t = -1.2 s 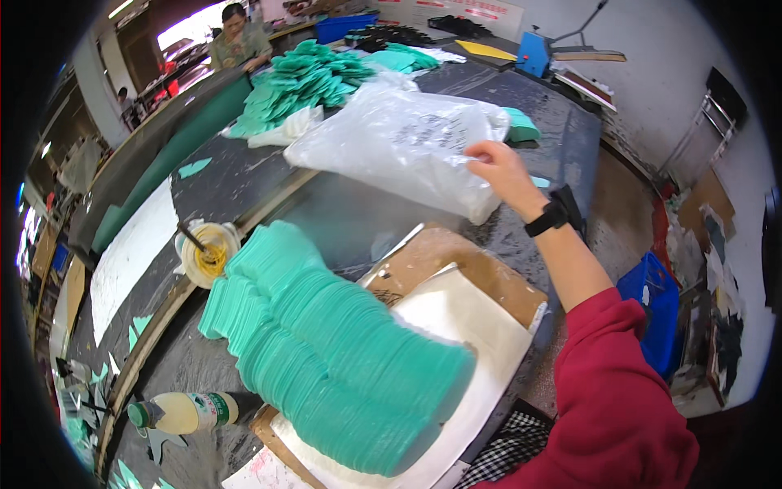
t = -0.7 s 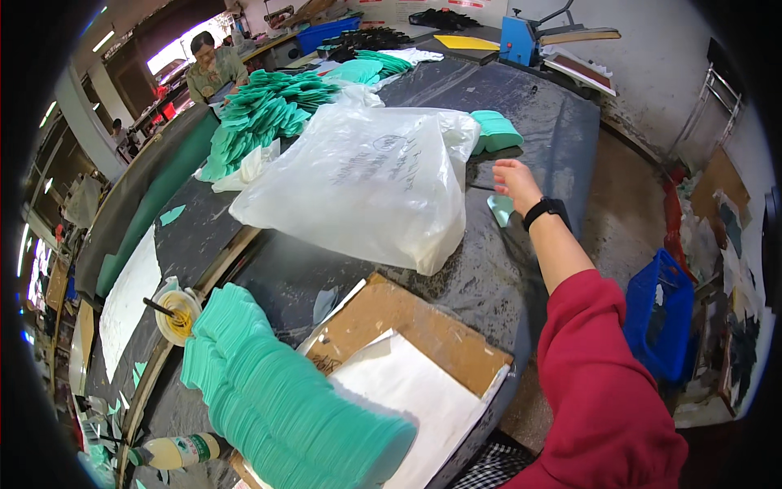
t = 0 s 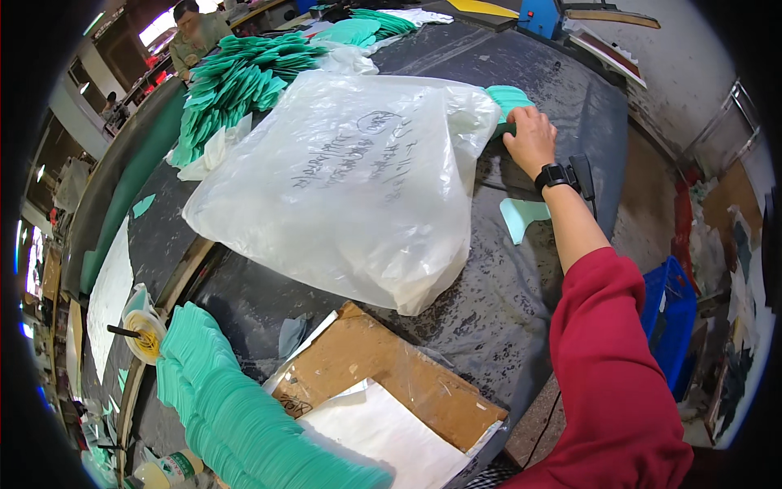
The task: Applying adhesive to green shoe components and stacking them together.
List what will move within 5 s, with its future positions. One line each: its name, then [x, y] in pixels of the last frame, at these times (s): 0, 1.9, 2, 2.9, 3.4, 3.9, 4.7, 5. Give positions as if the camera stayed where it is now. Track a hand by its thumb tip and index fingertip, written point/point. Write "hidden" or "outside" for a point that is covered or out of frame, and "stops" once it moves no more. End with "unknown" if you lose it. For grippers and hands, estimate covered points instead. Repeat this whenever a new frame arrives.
rubber-banded bundle of green pieces: [510, 105] [531, 152] [531, 152] [528, 146] [562, 146] [633, 213] outside outside
right hand: [511, 134]/[511, 118] [560, 142]/[559, 153] [552, 140]/[550, 154] [524, 139]/[524, 148] [578, 142]/[573, 136] [674, 248]/[661, 223] outside outside

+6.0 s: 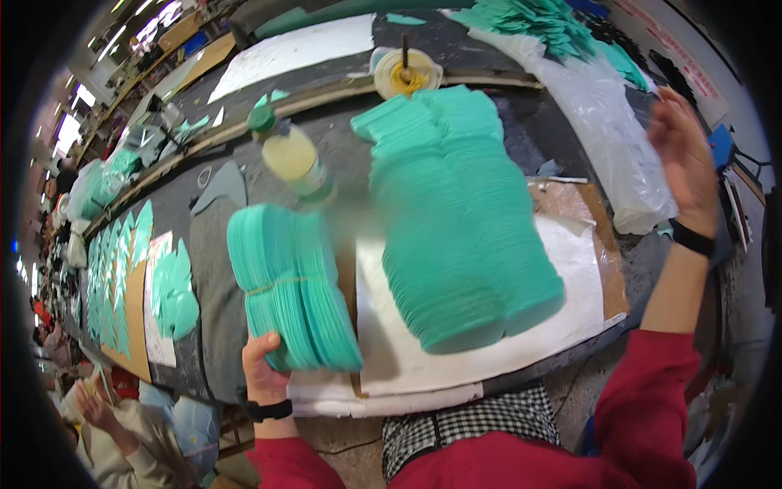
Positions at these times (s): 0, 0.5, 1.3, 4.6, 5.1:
translucent white plastic bag with writing: [607, 144] [607, 144] [607, 144] [639, 201] [639, 204]
rubber-banded bundle of green pieces: [291, 287] [311, 288] stops
left hand: [271, 336]/[276, 301] [265, 324]/[257, 297] [420, 236]/[408, 207] unknown
right hand: [672, 106]/[655, 86] [506, 99]/[502, 95] [473, 95]/[472, 101] [630, 290]/[634, 273] [639, 297]/[643, 280]

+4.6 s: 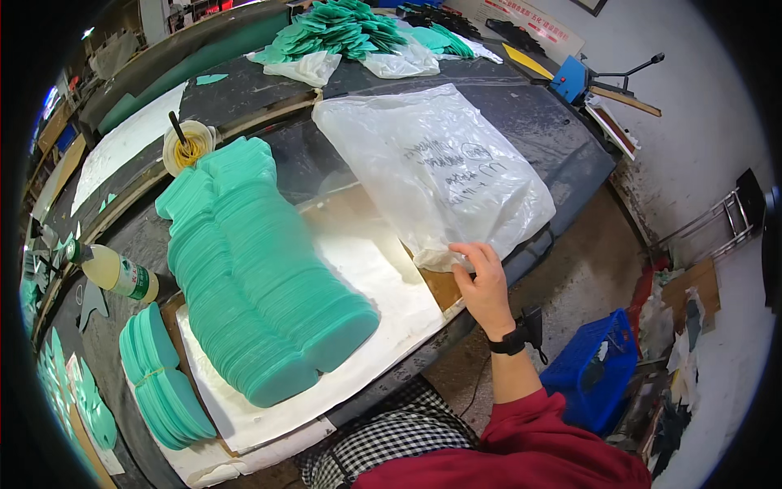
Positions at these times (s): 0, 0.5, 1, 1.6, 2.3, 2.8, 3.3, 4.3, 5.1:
right hand: [462, 266]/[458, 248] [477, 268]/[472, 250] [475, 270]/[474, 255] [355, 342]/[346, 319] [341, 340]/[333, 309] [336, 345]/[330, 318] [338, 350]/[331, 323] [356, 339]/[352, 335] [344, 352]/[335, 348]

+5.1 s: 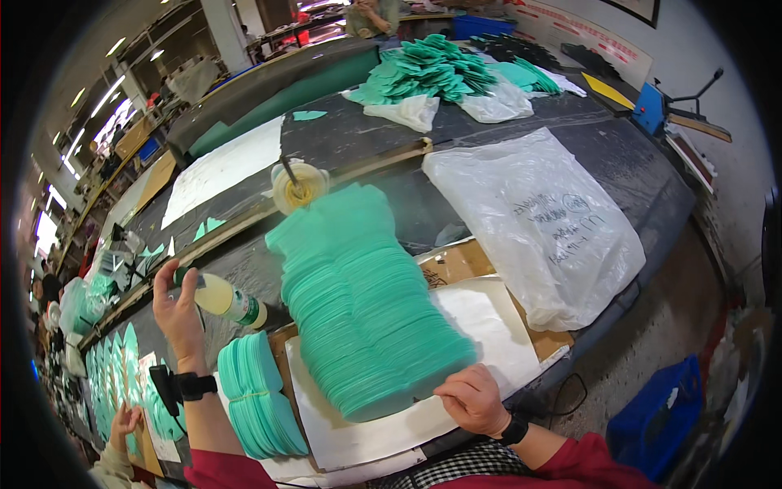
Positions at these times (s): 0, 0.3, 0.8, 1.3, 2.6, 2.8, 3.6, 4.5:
plastic glue bottle with green label: [225, 300] [225, 300] [225, 300] [222, 297] [468, 409] [509, 387] [513, 341] [530, 337]
green bottle cap: [181, 276] [146, 277] hidden hidden [276, 327] stops
left hand: [188, 273]/[179, 265] [159, 281]/[154, 270] [287, 335]/[282, 316] [236, 305]/[203, 302] [475, 445]/[471, 376] [468, 458]/[462, 416] [363, 408]/[340, 413] [367, 434]/[356, 424]
right hand: [447, 395]/[441, 391] [444, 399]/[437, 395] [449, 393]/[442, 392] [452, 393]/[446, 392] [483, 447]/[482, 352] [514, 436]/[530, 336] [548, 347]/[518, 316] [574, 338]/[526, 313]

